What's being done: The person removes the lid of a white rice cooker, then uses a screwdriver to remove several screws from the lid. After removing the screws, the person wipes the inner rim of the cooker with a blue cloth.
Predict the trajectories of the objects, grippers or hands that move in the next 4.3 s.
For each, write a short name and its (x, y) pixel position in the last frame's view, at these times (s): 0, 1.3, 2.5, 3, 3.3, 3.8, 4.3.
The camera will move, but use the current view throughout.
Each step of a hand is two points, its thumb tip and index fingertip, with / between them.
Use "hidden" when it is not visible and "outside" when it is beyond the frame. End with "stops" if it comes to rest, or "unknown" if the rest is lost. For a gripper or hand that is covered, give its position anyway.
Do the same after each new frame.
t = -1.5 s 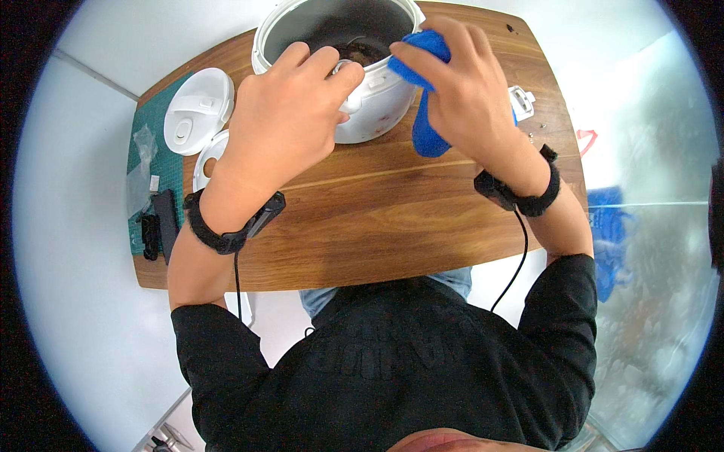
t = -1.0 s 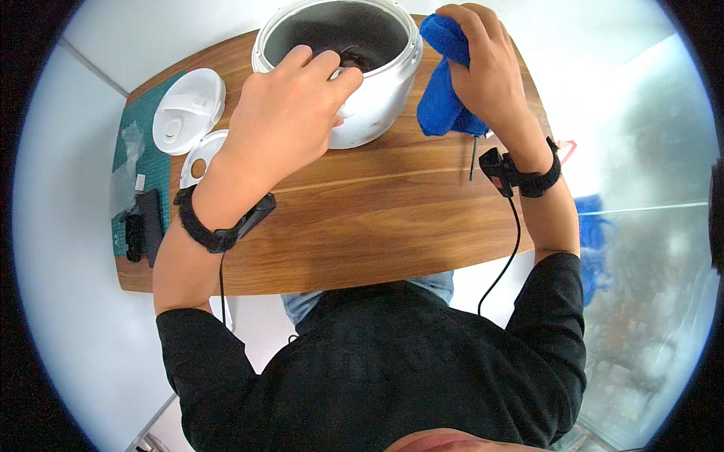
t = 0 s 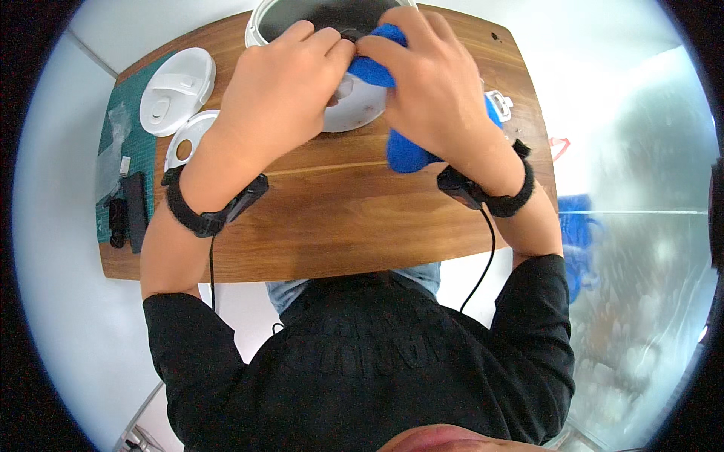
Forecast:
blue cloth: (405, 102) (429, 99) (416, 109) (432, 100) (410, 111) (422, 103) (400, 111)
left hand: (322, 82)/(338, 55) (345, 85)/(372, 47) (344, 78)/(374, 48) (342, 79)/(375, 46) (342, 78)/(373, 45) (340, 79)/(379, 42) (342, 77)/(373, 46)
right hand: (393, 71)/(363, 48) (430, 76)/(412, 53) (416, 91)/(389, 68) (436, 77)/(416, 51) (416, 89)/(392, 65) (424, 81)/(404, 59) (404, 89)/(378, 68)

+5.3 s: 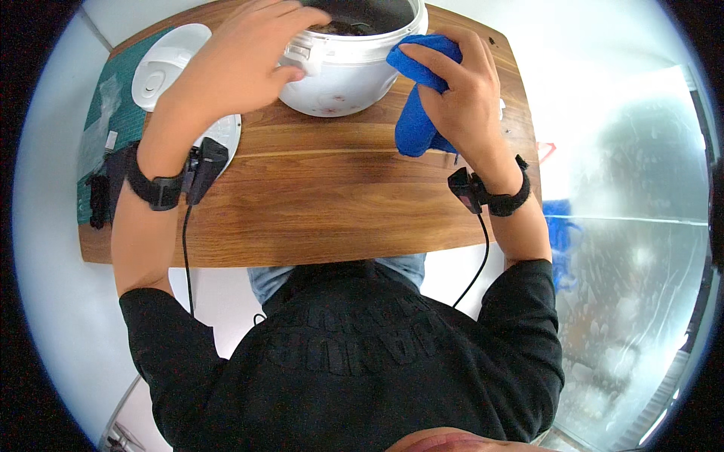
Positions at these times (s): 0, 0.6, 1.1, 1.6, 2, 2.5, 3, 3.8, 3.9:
blue cloth: (424, 94) (426, 90) (373, 95) (397, 98) (437, 85) (396, 86) (410, 78) (397, 84) (401, 84)
left hand: (292, 62)/(329, 24) (309, 70)/(323, 31) (310, 67)/(325, 28) (318, 68)/(330, 30) (321, 68)/(332, 31) (317, 72)/(330, 32) (316, 70)/(332, 31) stops
right hand: (422, 77)/(403, 52) (428, 69)/(413, 42) (377, 78)/(357, 51) (399, 80)/(384, 51) (437, 58)/(428, 33) (408, 61)/(384, 32) (421, 51)/(399, 23) (394, 54)/(370, 31) (404, 54)/(376, 31)

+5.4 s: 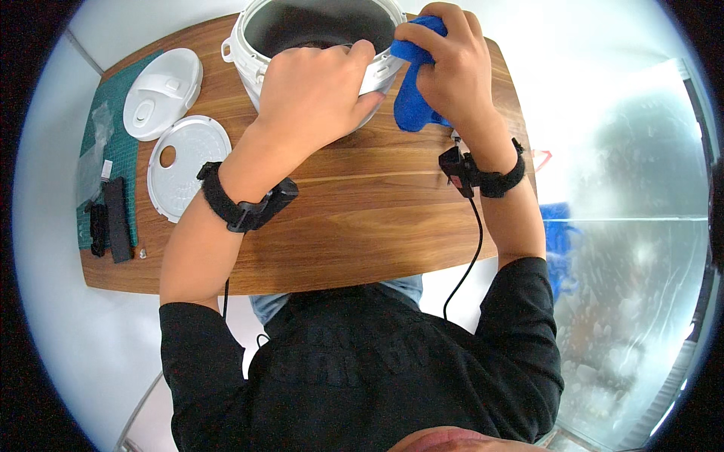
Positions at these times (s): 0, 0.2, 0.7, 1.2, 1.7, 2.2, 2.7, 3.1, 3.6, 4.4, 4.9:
blue cloth: (419, 75) (401, 92) (423, 74) (420, 86) (422, 87) (414, 95) (397, 117) (419, 99) (431, 83) (400, 119) (402, 122)
left hand: (376, 95)/(353, 67) (374, 95)/(353, 67) (369, 106)/(348, 79) (365, 107)/(346, 79) (365, 107)/(347, 77) (366, 108)/(346, 75) (359, 102)/(345, 73) stops
right hand: (421, 53)/(395, 32) (412, 67)/(385, 45) (430, 53)/(406, 31) (421, 61)/(397, 40) (434, 62)/(406, 37) (428, 69)/(408, 41) (404, 103)/(387, 80) (424, 75)/(415, 54) (435, 45)/(426, 24) (406, 99)/(390, 81) (416, 97)/(397, 78)

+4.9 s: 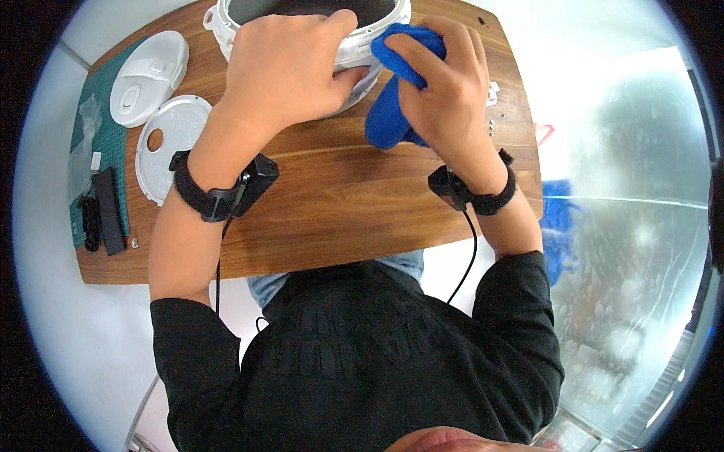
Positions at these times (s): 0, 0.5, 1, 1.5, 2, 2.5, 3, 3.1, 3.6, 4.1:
blue cloth: (399, 86) (419, 70) (432, 67) (425, 63) (424, 64) (427, 60) (425, 56) (422, 63) (410, 78) (399, 85)
right hand: (413, 60)/(393, 39) (417, 43)/(411, 24) (435, 37)/(422, 18) (433, 39)/(415, 17) (431, 36)/(411, 17) (434, 32)/(414, 10) (438, 29)/(421, 10) (432, 35)/(414, 16) (419, 53)/(397, 34) (410, 67)/(385, 45)

